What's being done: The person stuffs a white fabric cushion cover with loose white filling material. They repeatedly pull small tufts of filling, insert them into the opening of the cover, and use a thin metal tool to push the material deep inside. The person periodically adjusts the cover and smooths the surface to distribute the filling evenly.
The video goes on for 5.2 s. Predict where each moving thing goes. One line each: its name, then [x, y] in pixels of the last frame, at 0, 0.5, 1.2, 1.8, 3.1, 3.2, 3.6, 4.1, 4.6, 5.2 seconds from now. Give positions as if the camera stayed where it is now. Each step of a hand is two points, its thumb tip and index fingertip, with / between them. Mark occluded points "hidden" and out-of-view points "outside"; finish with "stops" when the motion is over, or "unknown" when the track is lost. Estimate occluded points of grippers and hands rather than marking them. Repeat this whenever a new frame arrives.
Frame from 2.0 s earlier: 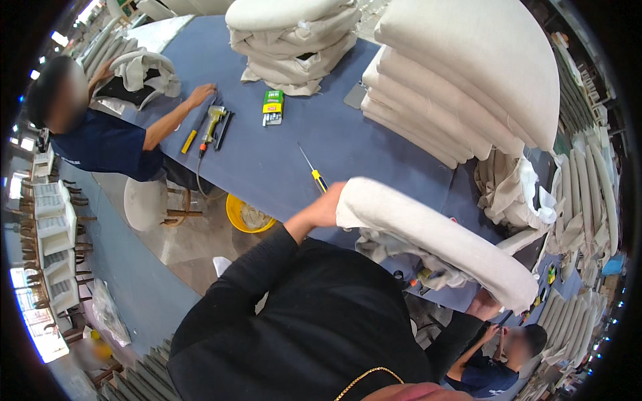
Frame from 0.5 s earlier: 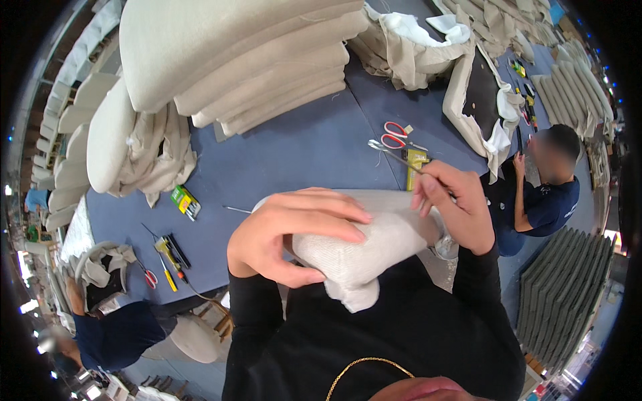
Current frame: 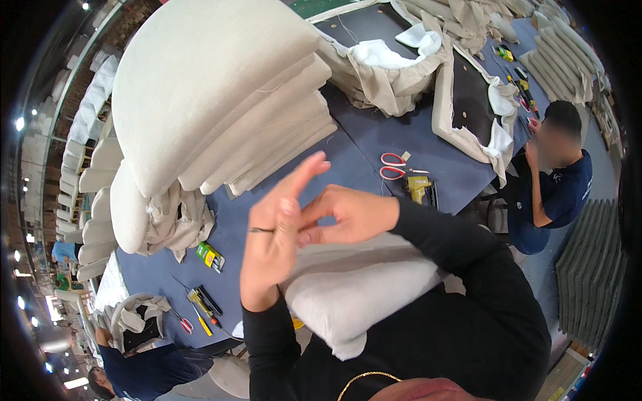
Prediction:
fabric-covered seat cushion: [356, 286] [356, 286] [356, 210] [349, 225] [319, 242] [321, 232] [337, 249] [345, 241] [354, 295] [354, 295]
thin metal stuffing tool: [267, 230] [269, 147] [294, 253] [301, 229] hidden hidden [261, 268] [268, 249] [283, 212] [289, 230]
wad of white filling: hidden hidden [309, 211] [311, 226] [301, 233] [297, 238] [278, 276] [228, 338] [306, 192] [332, 193]
left hand: [288, 191]/[317, 160] [283, 129]/[278, 135] [301, 246]/[299, 245] [316, 222]/[319, 230] [307, 237]/[309, 241] [298, 241]/[300, 240] [276, 275]/[281, 267] [210, 318]/[218, 316] [307, 213]/[308, 218] [314, 219]/[306, 215]
right hand: [306, 241]/[297, 240] [361, 200]/[338, 182] [389, 137]/[384, 100] [370, 206]/[371, 134] [350, 241]/[336, 167] [354, 239]/[337, 168] [385, 261]/[354, 207] [397, 258]/[381, 199] [344, 203]/[348, 189] [319, 197]/[304, 189]

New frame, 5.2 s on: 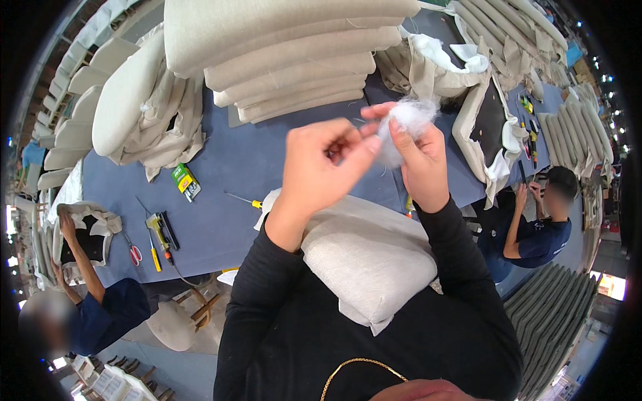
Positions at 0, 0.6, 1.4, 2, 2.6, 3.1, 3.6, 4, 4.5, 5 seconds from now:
fabric-covered seat cushion: [363, 256] [363, 256] [363, 256] [363, 256] [363, 256] [363, 256] [363, 256] [363, 256] [363, 256] [375, 188]
thin metal stuffing tool: [336, 150] [338, 136] [305, 149] [329, 135] [352, 123] [353, 121] [324, 146] [333, 141] [357, 112] [330, 74]
wad of white filling: [405, 125] [376, 127] [359, 126] [381, 120] [384, 120] [385, 119] [383, 117] [388, 138] [402, 114] [435, 181]
left hand: [370, 147]/[360, 142] [367, 131]/[364, 115] [347, 144]/[346, 130] [365, 134]/[360, 115] [381, 134]/[371, 114] [377, 125]/[371, 116] [346, 107]/[350, 113] [360, 125]/[362, 118] [389, 121]/[382, 111] [349, 71]/[338, 68]
right hand: [389, 125]/[371, 115] [386, 124]/[369, 128] [360, 134]/[350, 136] [385, 127]/[373, 129] [389, 122]/[379, 128] [390, 121]/[380, 127] [393, 112]/[383, 116] [397, 142]/[383, 128] [408, 120]/[397, 108] [414, 213]/[419, 167]

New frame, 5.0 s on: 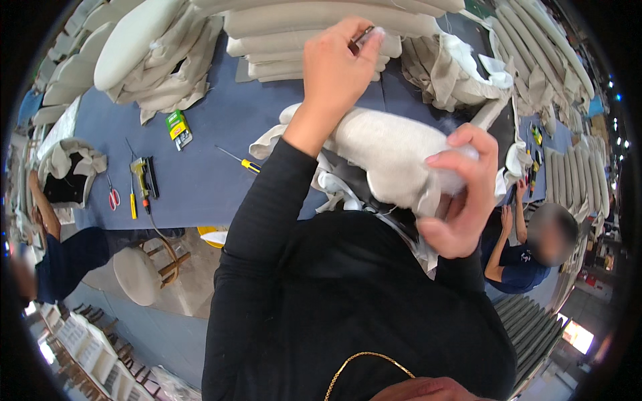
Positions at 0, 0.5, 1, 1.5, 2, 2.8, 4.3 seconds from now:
fabric-covered seat cushion: [381, 165] [384, 132] [379, 134] [372, 131] [366, 124] [387, 124] [380, 197]
thin metal stuffing tool: [359, 40] [348, 178] [364, 140] [390, 140] [385, 124] [391, 121] hidden
wad of white filling: [453, 168] [458, 103] [434, 108] [442, 108] [436, 88] [455, 84] [433, 194]
small tuft of white filling: [377, 33] [382, 154] [390, 131] [404, 129] hidden hidden hidden
left hand: [380, 41]/[369, 36] [380, 160]/[370, 140] [388, 142]/[369, 117] [382, 150]/[379, 146] [380, 132]/[374, 131] [379, 134]/[372, 134] [359, 239]/[360, 228]
right hand: [422, 199]/[437, 151] [430, 99]/[432, 88] [407, 121]/[408, 100] [416, 115]/[418, 104] [420, 108]/[416, 101] [440, 102]/[432, 98] [416, 271]/[403, 187]

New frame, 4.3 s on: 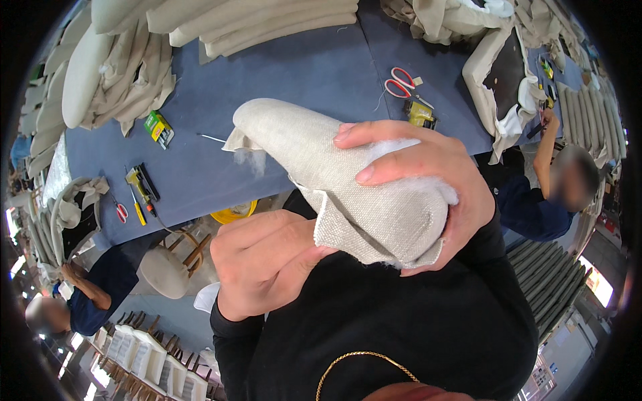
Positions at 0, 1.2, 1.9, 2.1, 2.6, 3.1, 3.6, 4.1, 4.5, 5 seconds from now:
fabric-covered seat cushion: [351, 180] [336, 180] [336, 175] [341, 173] [333, 164] [346, 154] [348, 210] stops
thin metal stuffing tool: hidden [319, 237] [321, 230] [322, 228] [324, 223] [313, 218] [278, 64] [331, 46] [267, 45] [321, 49]
wad of white filling: [416, 175] [410, 173] [412, 176] [421, 171] [412, 161] [438, 147] [393, 99] [356, 62] [330, 59] [366, 63]
left hand: [327, 241]/[322, 232] [311, 242]/[299, 240] [326, 243]/[309, 236] [325, 236]/[317, 227] [326, 228]/[314, 222] [297, 227]/[290, 224] [310, 87]/[282, 89] [331, 59]/[332, 42] [279, 30]/[283, 25] [332, 58]/[332, 34]
right hand: [402, 271]/[365, 179] [387, 251]/[355, 178] [387, 254]/[358, 180] [394, 247]/[365, 169] [387, 237]/[353, 162] [406, 215]/[382, 138] [399, 147]/[346, 75] [354, 57]/[329, 29] [342, 75]/[340, 78] [373, 69]/[350, 64]

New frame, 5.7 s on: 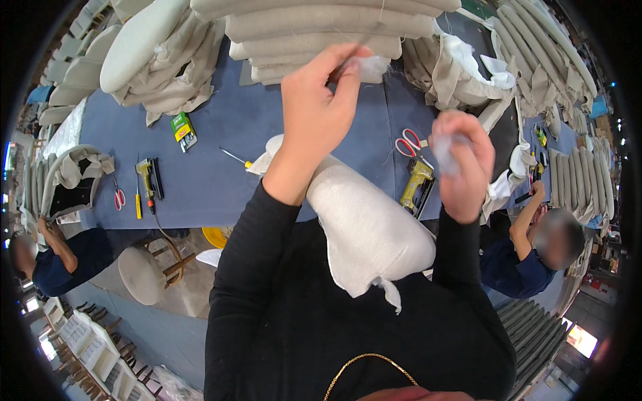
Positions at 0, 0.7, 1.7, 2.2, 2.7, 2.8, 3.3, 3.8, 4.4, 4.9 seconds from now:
fabric-covered seat cushion: [363, 226] [364, 158] [360, 128] [363, 131] [367, 133] [366, 132] [367, 165] [349, 194] [353, 195] [348, 201]
thin metal stuffing tool: [356, 50] [276, 148] [368, 124] [369, 122] [375, 125] [373, 130] hidden hidden [331, 242] [343, 251]
wad of white filling: [447, 152] [435, 143] hidden hidden hidden hidden hidden [373, 172] [388, 171] [384, 183]
small tuft of white filling: [369, 67] [337, 149] [384, 108] hidden hidden hidden hidden hidden hidden hidden
left hand: [354, 65]/[353, 45] [328, 151]/[321, 134] [353, 138]/[351, 136] [357, 135]/[353, 132] [362, 137]/[357, 135] [361, 139]/[356, 136] [363, 191]/[362, 183] [335, 240]/[334, 230] [316, 243]/[318, 233] [333, 260]/[335, 245]
right hand: [450, 152]/[443, 119] [405, 137]/[411, 129] [400, 88]/[404, 83] [407, 97]/[407, 88] [413, 109]/[411, 95] [413, 122]/[410, 90] [402, 221]/[386, 140] [376, 252]/[360, 181] [387, 248]/[372, 181] [374, 259]/[364, 194]

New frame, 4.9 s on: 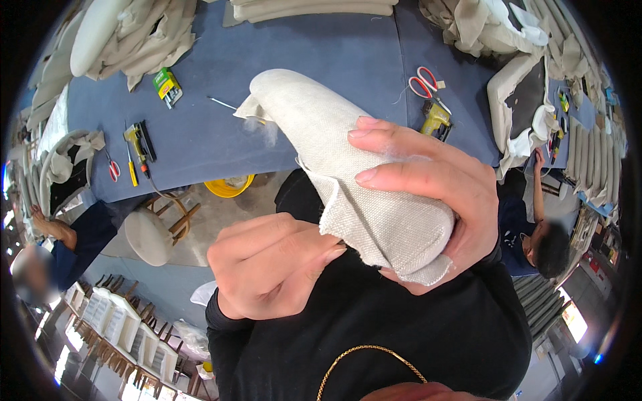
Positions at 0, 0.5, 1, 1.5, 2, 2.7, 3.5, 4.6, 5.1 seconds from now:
fabric-covered seat cushion: [349, 172] [346, 173] [344, 174] [352, 168] [346, 174] [340, 179] [366, 203] stops
thin metal stuffing tool: [341, 242] [339, 237] [338, 233] [336, 228] [344, 242] [302, 242] [254, 240] [367, 17] [403, 31]
wad of white filling: [401, 155] [394, 159] [390, 159] [436, 169] [434, 204] [418, 205] [463, 163] [438, 50] [444, 68]
left hand: [329, 251]/[331, 237] [326, 253]/[326, 240] [337, 244]/[333, 237] [328, 235]/[332, 223] [336, 250]/[339, 237] [324, 251]/[317, 246] [291, 237]/[283, 221] [401, 47]/[363, 25] [404, 57]/[379, 59]
right hand: [381, 254]/[372, 176] [378, 261]/[370, 176] [377, 265]/[367, 175] [402, 255]/[408, 192] [399, 267]/[431, 206] [387, 276]/[411, 207] [445, 244]/[469, 104] [449, 51]/[429, 35] [450, 58]/[434, 55]

